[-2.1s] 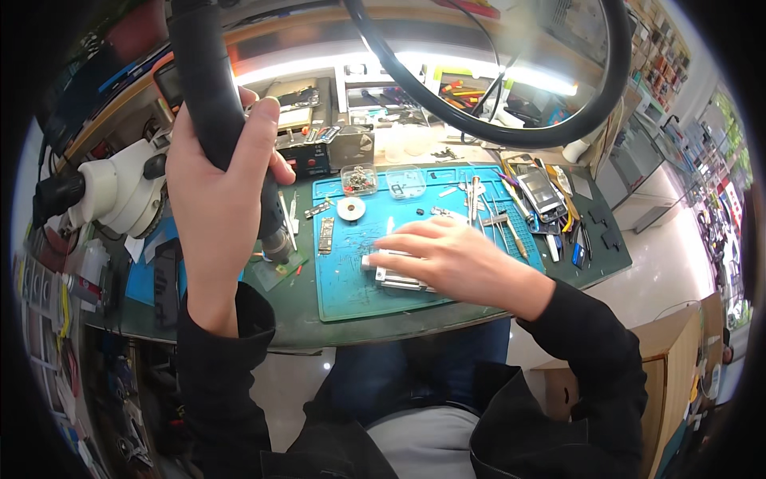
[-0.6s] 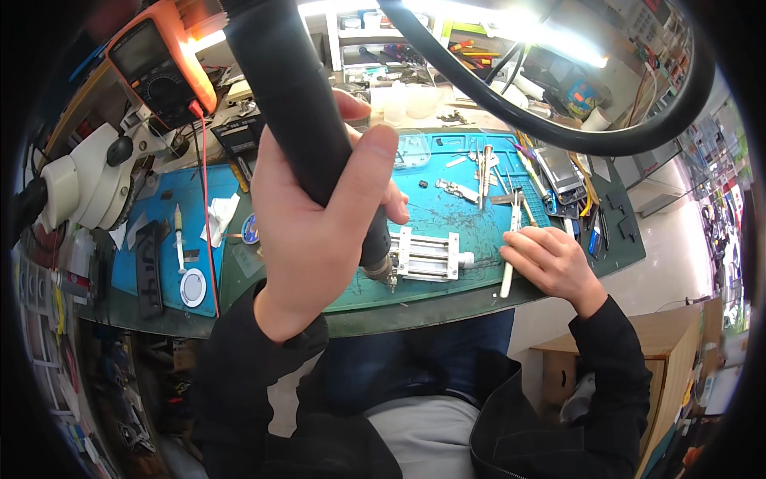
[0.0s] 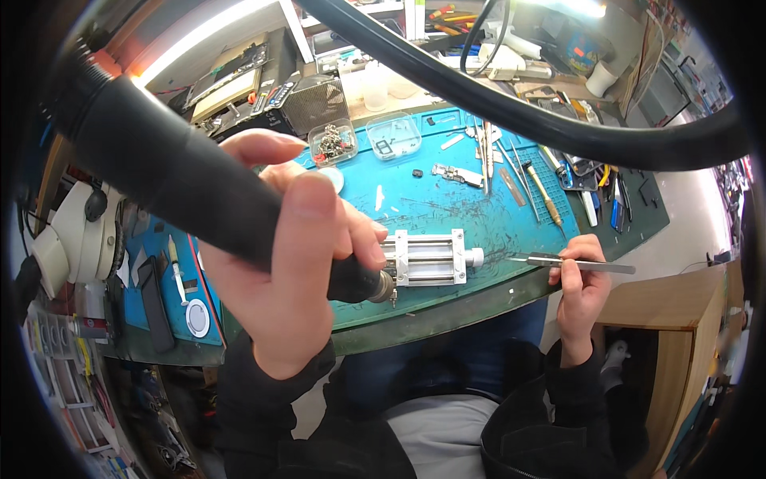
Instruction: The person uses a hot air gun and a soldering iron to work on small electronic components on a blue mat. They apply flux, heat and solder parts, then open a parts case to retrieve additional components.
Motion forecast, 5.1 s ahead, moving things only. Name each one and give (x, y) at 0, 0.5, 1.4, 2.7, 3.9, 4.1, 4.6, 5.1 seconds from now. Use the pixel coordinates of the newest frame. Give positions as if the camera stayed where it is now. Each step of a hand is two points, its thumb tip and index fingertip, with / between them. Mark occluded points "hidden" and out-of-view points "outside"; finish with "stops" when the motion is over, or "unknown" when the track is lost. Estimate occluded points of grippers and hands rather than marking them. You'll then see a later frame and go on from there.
black hot air gun: (206, 194) (211, 205) (224, 202) (214, 215) stops
steel tweezers: (572, 263) (567, 249) (559, 257) (478, 298) (502, 318) (504, 313) (484, 302) (480, 299)
left hand: (300, 167)/(290, 130) (309, 179)/(293, 134) (303, 174)/(293, 133) (271, 182)/(277, 126) (287, 176)/(279, 131) (295, 179)/(282, 133) (300, 181)/(288, 132) (306, 178)/(293, 129)
right hand: (567, 261)/(561, 254) (560, 248)/(558, 224) (538, 239)/(545, 209) (469, 291)/(444, 284) (474, 316)/(481, 304) (480, 310)/(485, 306) (466, 298)/(467, 295) (459, 295)/(461, 293)

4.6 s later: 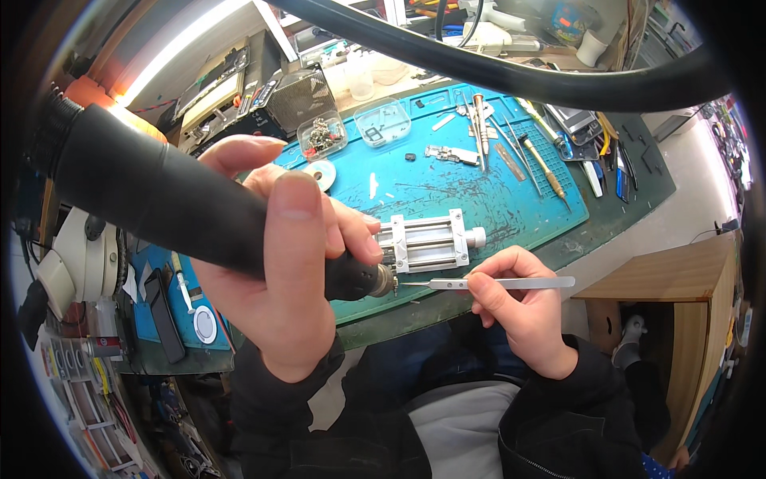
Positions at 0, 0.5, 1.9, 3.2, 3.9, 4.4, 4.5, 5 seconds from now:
black hot air gun: (200, 212) (198, 210) hidden (197, 206) (202, 204) (198, 205) (197, 205) (167, 210)
steel tweezers: (491, 284) (486, 281) (487, 280) (486, 281) (487, 278) (488, 279) (488, 279) (551, 246)
right hand: (471, 281)/(474, 278) (464, 279)/(467, 277) (463, 278)/(466, 276) (461, 279)/(463, 276) (460, 275)/(463, 275) (459, 274)/(462, 275) (459, 275)/(462, 276) (528, 235)/(524, 238)

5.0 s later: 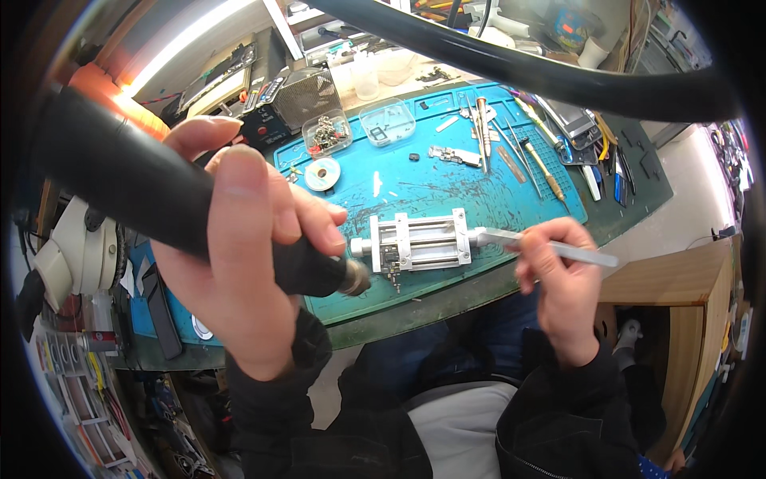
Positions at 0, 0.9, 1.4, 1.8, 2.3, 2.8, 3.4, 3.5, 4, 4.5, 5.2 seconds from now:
steel tweezers: (551, 247) (624, 226) (646, 235) (635, 212) (598, 186) (607, 154) hidden hidden hidden hidden hidden
right hand: (529, 235)/(524, 239) (610, 207)/(607, 212) (635, 213)/(633, 220) (621, 192)/(617, 198) (588, 176)/(595, 154) (615, 154)/(609, 125) (522, 222)/(514, 197) (495, 227)/(485, 201) (486, 232)/(482, 207) (490, 234)/(485, 213) (490, 233)/(486, 212)

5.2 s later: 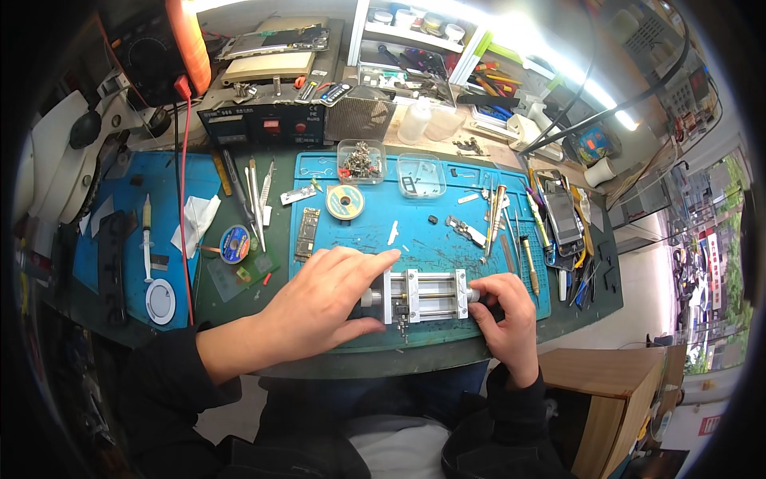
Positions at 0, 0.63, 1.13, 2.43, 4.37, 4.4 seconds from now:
small black circuit board: (401, 315) (401, 315) (401, 315) (401, 315) (379, 296) (379, 304)
right hand: (468, 303)/(473, 286) (468, 303)/(472, 285) (466, 301)/(471, 278) (463, 303)/(478, 284) (452, 317)/(470, 254) (445, 321)/(460, 255)

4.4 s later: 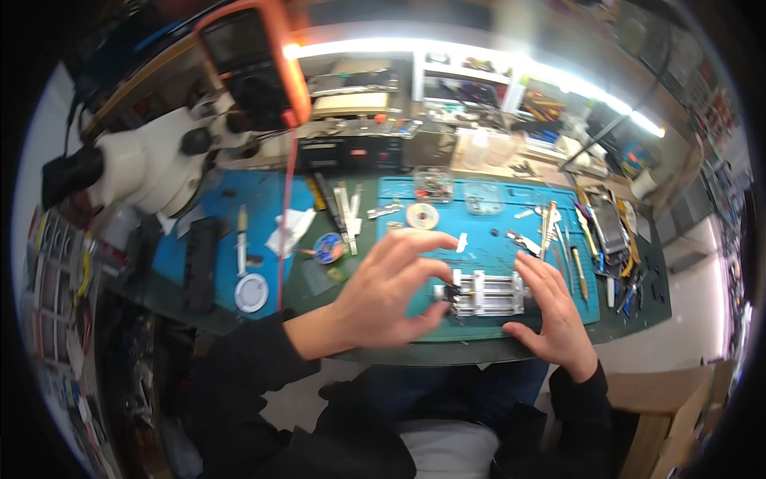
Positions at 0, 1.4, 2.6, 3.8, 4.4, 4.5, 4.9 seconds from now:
silver circuit board vise: (486, 293) (270, 230) stops
small black circuit board: (450, 295) (342, 292) (481, 293) (470, 295) stops
syringe of pale yellow flux: (242, 235) (242, 235) (228, 259) (525, 301) (514, 320) (514, 321) (509, 323)
left hand: (430, 303)/(445, 279) (335, 295)/(323, 269) (236, 259)/(237, 244) (457, 318)/(456, 294) (458, 315)/(460, 289) (457, 319)/(459, 291) (458, 319)/(459, 296)
right hand: (505, 323)/(518, 263) (346, 351)/(342, 312) (492, 383)/(504, 357) (549, 350)/(521, 330) (541, 368)/(519, 357) (537, 369)/(517, 360) (522, 370)/(515, 361)

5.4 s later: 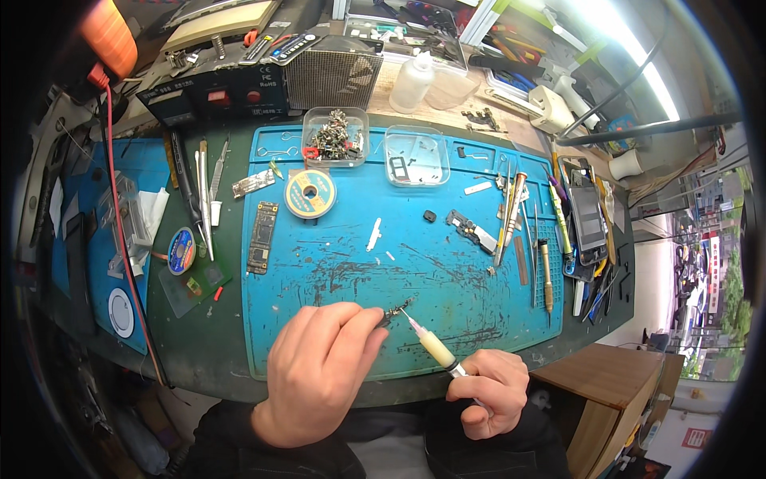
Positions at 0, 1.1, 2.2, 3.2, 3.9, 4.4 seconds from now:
right hand: (443, 421)/(449, 390) (473, 431)/(445, 394) (459, 414)/(444, 398) (449, 400)/(444, 395) (446, 396)/(444, 394) (441, 399)/(443, 396)

